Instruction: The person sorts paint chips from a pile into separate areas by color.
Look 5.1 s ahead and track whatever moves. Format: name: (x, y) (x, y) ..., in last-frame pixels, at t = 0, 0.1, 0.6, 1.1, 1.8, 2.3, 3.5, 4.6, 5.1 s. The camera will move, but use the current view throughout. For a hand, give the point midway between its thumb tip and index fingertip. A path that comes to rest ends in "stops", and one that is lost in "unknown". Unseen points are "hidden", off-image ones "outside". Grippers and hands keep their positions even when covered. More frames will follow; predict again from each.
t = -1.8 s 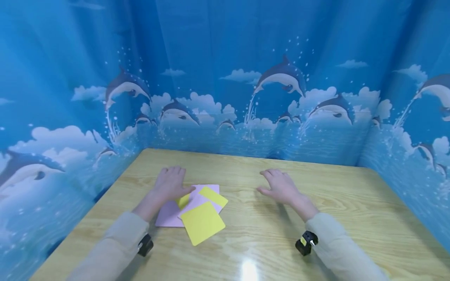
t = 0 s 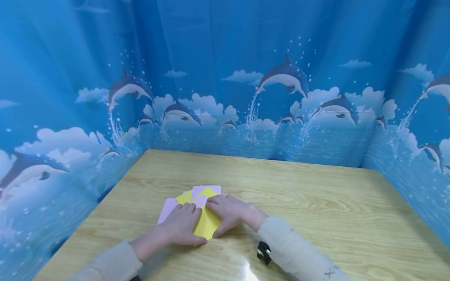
yellow square paint chip: (205, 223) (205, 223) (208, 223) (209, 219) (236, 205) (256, 197) (276, 195) stops
left hand: (201, 229) (201, 229) (201, 228) (205, 225) (227, 211) (246, 201) (267, 197) (270, 195) (263, 190)
right hand: (208, 220) (208, 220) (211, 223) (215, 219) (242, 207) (265, 200) (281, 197) (281, 195) (278, 191)

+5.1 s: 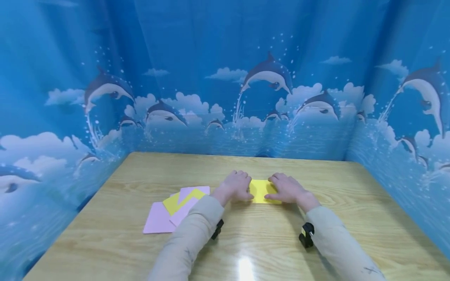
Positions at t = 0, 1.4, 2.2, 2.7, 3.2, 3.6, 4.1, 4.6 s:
pink square paint chip: (187, 212) (187, 212) (190, 221) (195, 219) (196, 217) (198, 216) (198, 215) (206, 209)
left hand: (251, 189) (199, 198) (193, 206) (195, 210) (195, 214) (194, 214) (194, 213) (202, 208)
right hand: (266, 188) (219, 199) (194, 225) (199, 225) (204, 220) (205, 219) (202, 218) (212, 212)

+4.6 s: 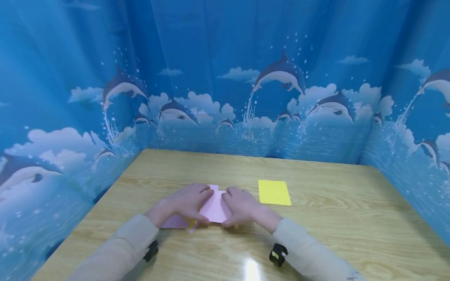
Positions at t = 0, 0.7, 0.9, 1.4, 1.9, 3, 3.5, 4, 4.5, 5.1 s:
pink square paint chip: (216, 207) (249, 208) (256, 211) (272, 219) (278, 222) stops
yellow square paint chip: (211, 196) (211, 196) (211, 196) (211, 196) (211, 196) (211, 196) (211, 196) (211, 196) (211, 196) (203, 205)
left hand: (211, 206) (238, 211) (244, 215) (259, 221) (266, 228) (266, 226) (248, 213) (226, 204) (207, 205) (202, 206)
right hand: (221, 210) (254, 213) (262, 215) (276, 223) (282, 227) (279, 221) (271, 209) (255, 200) (233, 201) (213, 210)

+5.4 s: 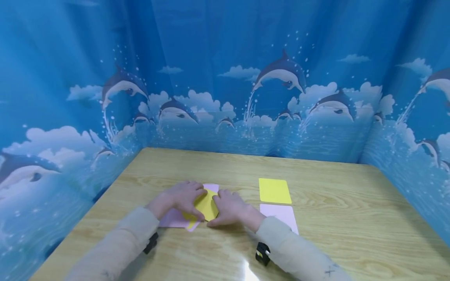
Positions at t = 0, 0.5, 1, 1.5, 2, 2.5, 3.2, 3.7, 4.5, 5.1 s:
yellow square paint chip: (207, 205) (208, 205) (208, 205) (208, 204) (210, 201) (221, 199) (245, 193) (258, 192) (270, 188) (273, 189)
left hand: (205, 205) (205, 205) (205, 204) (205, 202) (207, 202) (217, 201) (237, 197) (249, 195) (263, 191) (267, 192)
right hand: (211, 214) (215, 209) (214, 209) (214, 207) (215, 205) (225, 201) (248, 197) (262, 194) (273, 189) (276, 190)

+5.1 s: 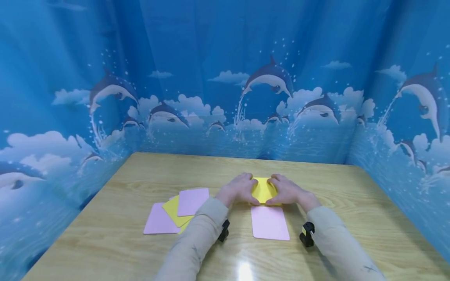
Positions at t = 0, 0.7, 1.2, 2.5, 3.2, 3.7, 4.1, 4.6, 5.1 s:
left hand: (258, 193) (258, 194) (258, 190) (217, 193) (193, 196) (187, 201) (188, 204) stops
right hand: (266, 191) (266, 193) (266, 190) (237, 189) (214, 193) (204, 197) (199, 202) (197, 204) (198, 206)

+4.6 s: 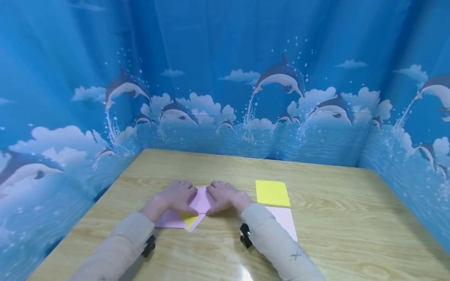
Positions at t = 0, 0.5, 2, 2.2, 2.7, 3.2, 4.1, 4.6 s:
pink square paint chip: (201, 200) (202, 201) (221, 195) (226, 195) (239, 200) (256, 206) (277, 219) (278, 222)
left hand: (197, 202) (199, 203) (213, 201) (217, 201) (228, 205) (245, 211) (268, 222) (268, 227)
right hand: (206, 201) (206, 203) (227, 199) (231, 199) (245, 204) (262, 210) (283, 224) (283, 227)

